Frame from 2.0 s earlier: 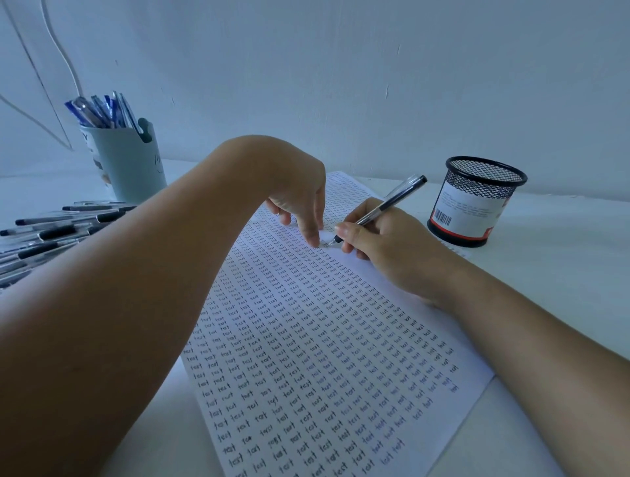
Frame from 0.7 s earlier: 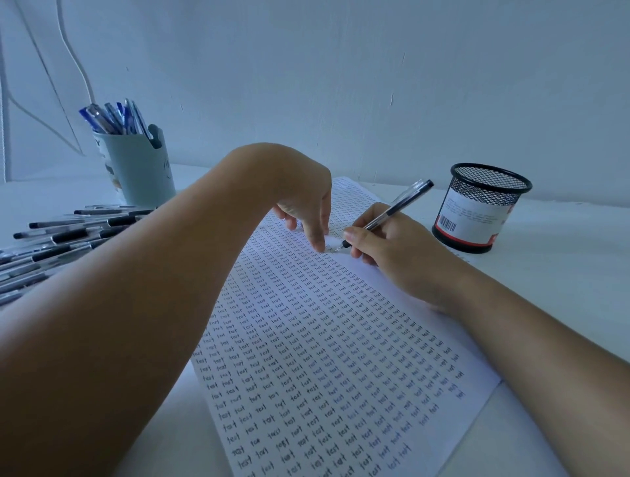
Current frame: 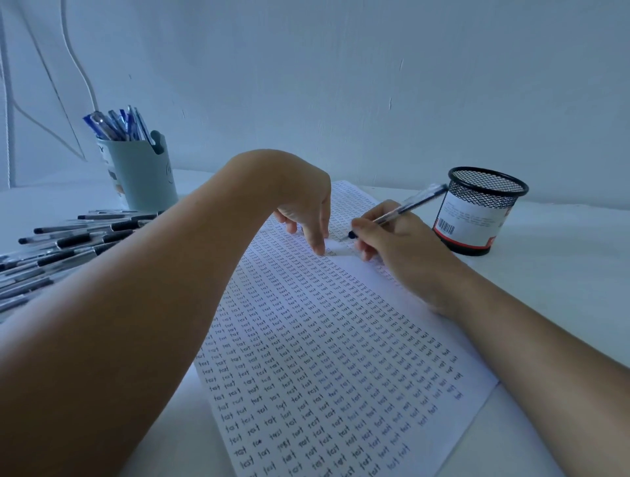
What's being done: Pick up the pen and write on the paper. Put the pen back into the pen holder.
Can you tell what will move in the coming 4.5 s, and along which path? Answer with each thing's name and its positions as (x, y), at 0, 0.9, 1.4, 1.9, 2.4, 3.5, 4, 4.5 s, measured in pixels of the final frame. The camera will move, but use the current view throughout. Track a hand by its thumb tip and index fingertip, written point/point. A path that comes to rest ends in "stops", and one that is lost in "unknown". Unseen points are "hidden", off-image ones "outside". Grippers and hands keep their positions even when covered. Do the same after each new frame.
clear pen with black grip: (394, 213) (388, 212) (417, 240) (447, 269) (447, 269) (447, 269) (447, 269) hidden
clear pen with black grip: hidden hidden hidden hidden hidden (265, 191) (324, 194) (401, 195)
left hand: (328, 253)/(326, 235) (328, 252)/(328, 234) (315, 249)/(305, 225) (219, 239)/(191, 226) (159, 294)/(161, 256) (263, 172)/(270, 169) (314, 188)/(320, 192) (320, 246)/(313, 227)
right hand: (355, 219)/(356, 234) (364, 212)/(361, 205) (371, 230)/(379, 219) (303, 237)/(304, 234) (236, 270)/(246, 257) (266, 221)/(283, 144) (316, 196)/(313, 170) (444, 145)/(420, 157)

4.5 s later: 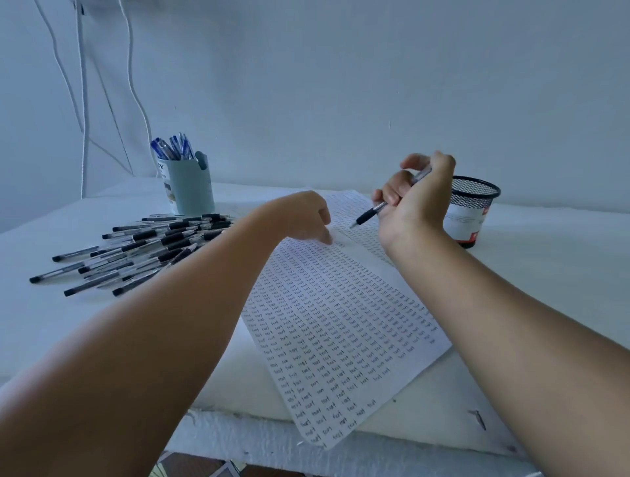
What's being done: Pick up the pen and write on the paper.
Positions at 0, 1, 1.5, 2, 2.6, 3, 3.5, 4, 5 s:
clear pen with black grip: (394, 198) (378, 216) (380, 219) (379, 200) (379, 205) (376, 209) (378, 221) stops
left hand: (332, 241)/(326, 226) (332, 241)/(326, 232) (334, 240)/(326, 233) (336, 235)/(339, 227) (329, 235)/(328, 223) (329, 236)/(326, 223) (331, 239)/(323, 219) (334, 240)/(318, 207) (333, 240)/(318, 209)
right hand: (425, 160)/(407, 169) (407, 191)/(388, 179) (425, 179)/(392, 186) (411, 183)/(370, 198) (367, 191)/(364, 204) (355, 211)/(349, 209) (343, 228)/(341, 230) (341, 230)/(345, 234) (341, 233)/(342, 236)

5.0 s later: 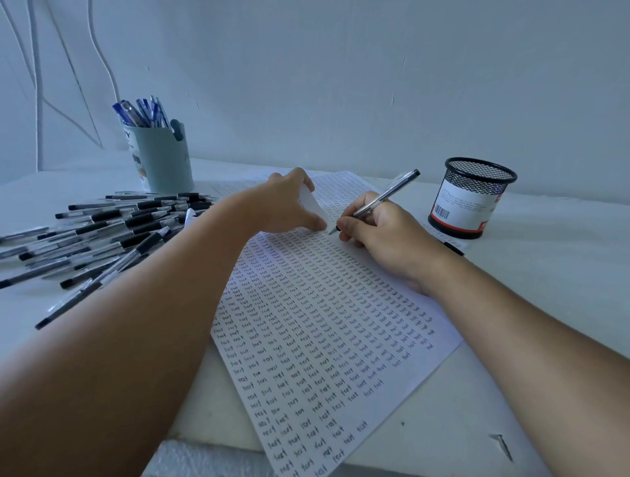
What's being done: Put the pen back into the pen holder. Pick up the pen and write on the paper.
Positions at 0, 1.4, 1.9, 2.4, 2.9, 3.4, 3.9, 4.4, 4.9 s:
clear pen with black grip: (376, 202) hidden (397, 188) (379, 197) (390, 191) (394, 197) (398, 191) (383, 194) (377, 199)
left hand: (328, 226)/(311, 190) (328, 225)/(314, 192) (326, 221)/(314, 192) (321, 220)/(313, 192) (321, 220)/(314, 192) (321, 219)/(316, 193) (315, 212)/(319, 190) stops
right hand: (338, 219)/(339, 222) (366, 166)/(343, 205) (382, 158)/(365, 163) (345, 197)/(347, 202) (377, 173)/(358, 198) (429, 156)/(404, 201) (402, 162)/(358, 180) (340, 203)/(347, 214) (342, 203)/(347, 219)

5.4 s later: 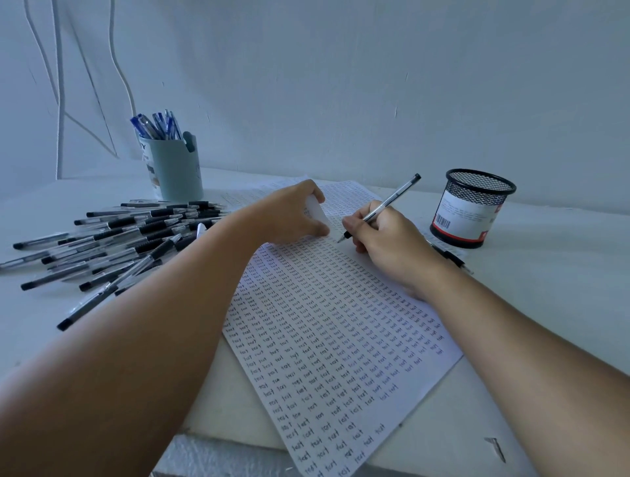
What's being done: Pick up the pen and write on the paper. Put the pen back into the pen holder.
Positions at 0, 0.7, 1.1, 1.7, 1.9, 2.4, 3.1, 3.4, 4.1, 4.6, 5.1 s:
clear pen with black grip: (380, 208) (376, 211) (378, 209) (377, 209) (379, 208) (380, 209) (417, 164) (397, 204) (418, 247) stops
clear pen with black grip: (118, 283) (118, 283) (118, 283) (118, 283) (118, 283) (118, 283) (118, 283) (118, 283) (120, 282) (121, 281) (171, 229)
left hand: (330, 230)/(323, 200) (329, 229)/(323, 200) (330, 228)/(323, 200) (329, 229)/(323, 200) (330, 229)/(323, 200) (330, 229)/(323, 201) (330, 229)/(323, 201) (331, 229)/(325, 202) (274, 199)/(268, 192) (185, 240)/(158, 235) (195, 173)/(183, 186)
right hand: (345, 214)/(348, 227) (342, 218)/(346, 229) (343, 218)/(347, 229) (343, 216)/(347, 227) (345, 216)/(350, 229) (346, 215)/(350, 227) (401, 168)/(400, 157) (402, 205)/(403, 222) (309, 242)/(308, 234) (209, 261)/(221, 242) (226, 247)/(234, 183)

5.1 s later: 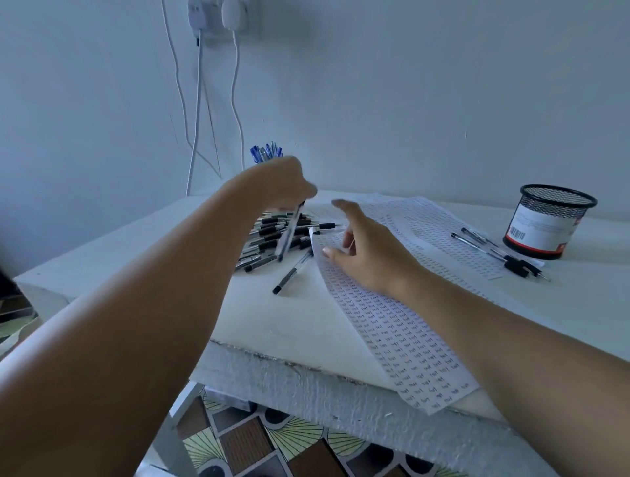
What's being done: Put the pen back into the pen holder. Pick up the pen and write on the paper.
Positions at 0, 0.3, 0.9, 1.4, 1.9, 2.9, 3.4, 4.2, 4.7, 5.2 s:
clear pen with black grip: (290, 231) (363, 207) (422, 210) (467, 213) (468, 212) (470, 222) (466, 219) (471, 223) (468, 223) (465, 223)
paper sheet covered in handwriting: (396, 318) (396, 318) (412, 309) (408, 311) (405, 310) (413, 315) stops
left hand: (303, 190)/(294, 200) (356, 197)/(357, 200) (408, 239)/(384, 223) (397, 224)/(386, 213) (375, 225)/(372, 214) (410, 226)/(406, 219) (418, 239)/(418, 210) (411, 245)/(418, 240) (413, 245)/(414, 242) (412, 244)/(414, 242)
right hand: (325, 247)/(333, 198) (358, 213)/(348, 193) (453, 179)/(444, 207) (499, 184)/(445, 199) (447, 203)/(428, 211) (423, 232)/(427, 235) (425, 226)/(427, 233) (430, 231)/(433, 238) stops

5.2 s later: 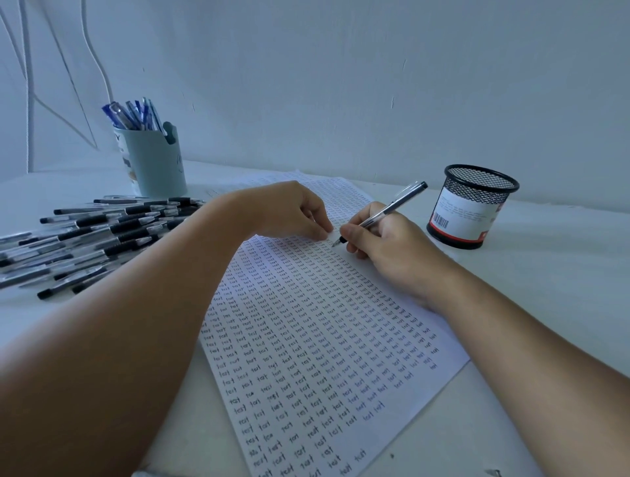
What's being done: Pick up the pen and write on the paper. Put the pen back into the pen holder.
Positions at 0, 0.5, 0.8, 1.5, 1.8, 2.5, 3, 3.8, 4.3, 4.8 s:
clear pen with black grip: (381, 213) (379, 214) (380, 213) (380, 214) (381, 213) (383, 212) (421, 165) (392, 230) (429, 247) (429, 247)
left hand: (327, 236)/(329, 234) (327, 238)/(328, 234) (327, 237)/(329, 235) (327, 237)/(329, 234) (328, 238)/(330, 234) (327, 237)/(330, 233) (326, 237)/(329, 233) (328, 238)/(330, 234) (251, 217)/(247, 210) (175, 280)/(137, 274)
right hand: (340, 224)/(345, 232) (340, 224)/(343, 232) (342, 224)/(345, 232) (341, 224)/(345, 231) (343, 222)/(346, 231) (345, 222)/(348, 230) (386, 178)/(382, 181) (392, 227)/(398, 221) (277, 231)/(285, 216) (195, 261)/(209, 251)

